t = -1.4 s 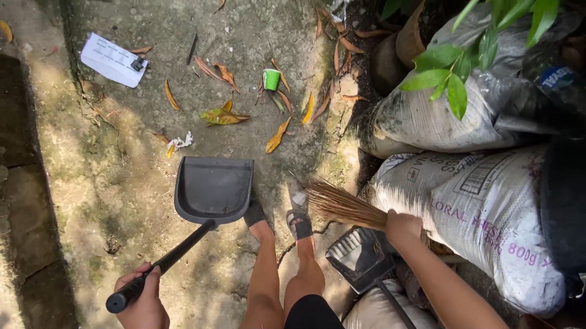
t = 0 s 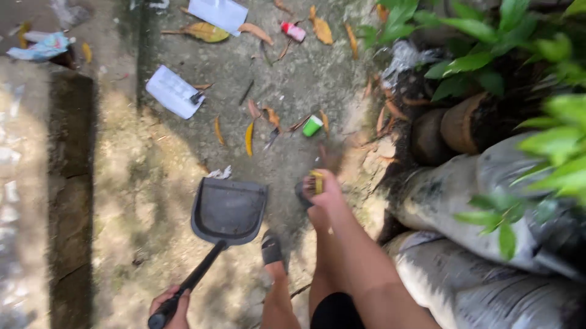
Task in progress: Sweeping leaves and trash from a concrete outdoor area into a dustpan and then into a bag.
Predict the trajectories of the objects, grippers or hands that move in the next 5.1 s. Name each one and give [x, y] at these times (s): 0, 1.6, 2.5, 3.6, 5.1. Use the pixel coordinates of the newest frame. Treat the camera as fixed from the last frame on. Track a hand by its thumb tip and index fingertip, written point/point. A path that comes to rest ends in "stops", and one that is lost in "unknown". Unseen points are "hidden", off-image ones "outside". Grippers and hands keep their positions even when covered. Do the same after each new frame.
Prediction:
black long-handled dustpan: [229, 212] [191, 190] [119, 284] outside outside
brown stick broom: [323, 169] [300, 223] [261, 132] [211, 278] [201, 183]
crumpled white paper scrap: [220, 173] [220, 173] [180, 138] [192, 131] [192, 131]
narrow yellow leaf: [249, 137] [249, 137] [223, 143] [242, 82] [242, 82]
bunch of dry brown leaves: [270, 117] [270, 117] [215, 76] [249, 52] [249, 52]
left hand: [186, 289]/[172, 293] outside outside outside outside
right hand: [320, 174]/[314, 179] [326, 244]/[328, 246] [296, 155]/[297, 145] [250, 268]/[248, 258] [241, 202]/[249, 188]

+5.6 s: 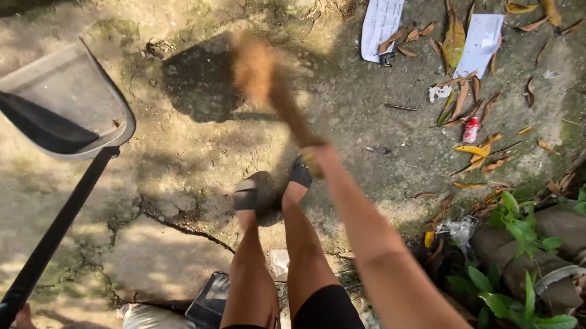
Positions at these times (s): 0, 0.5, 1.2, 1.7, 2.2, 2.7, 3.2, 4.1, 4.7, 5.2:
black long-handled dustpan: [66, 105] [89, 108] [119, 111] [140, 113] [261, 96] [468, 131] [542, 213] stops
brown stick broom: [282, 105] [227, 198] [237, 216] [353, 192] [477, 204] [458, 283] [506, 306] [524, 290] [525, 290] [549, 285]
blue and white Maynilad bill: [479, 45] [486, 27] hidden hidden [465, 21] stops
crumpled clear plastic wrapper: [457, 230] [457, 230] [457, 230] [457, 230] [457, 230] [457, 230] [457, 230] outside outside outside
right hand: [308, 151]/[307, 144] [257, 241]/[261, 231] [277, 253]/[280, 237] [366, 250]/[368, 244] [456, 258]/[458, 249] [434, 275]/[430, 269] [464, 328]/[462, 320] [490, 296]/[486, 289] [496, 292]/[492, 286] [512, 291]/[510, 284]

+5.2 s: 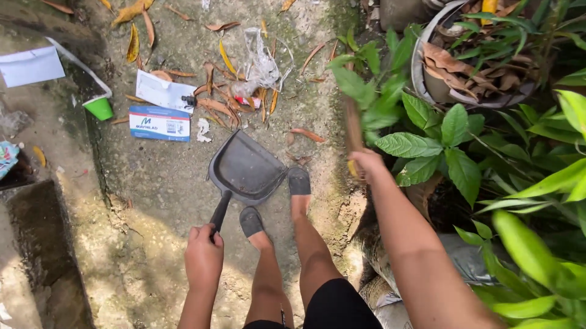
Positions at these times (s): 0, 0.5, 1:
black long-handled dustpan: [247, 168] [239, 170] [223, 179]
brown stick broom: [353, 123] [362, 88] [327, 57]
left hand: [216, 233]/[213, 227] [217, 242]/[214, 235] [220, 250]/[216, 245]
right hand: [350, 160]/[351, 153] [357, 127]/[359, 126] [348, 96]/[345, 87]

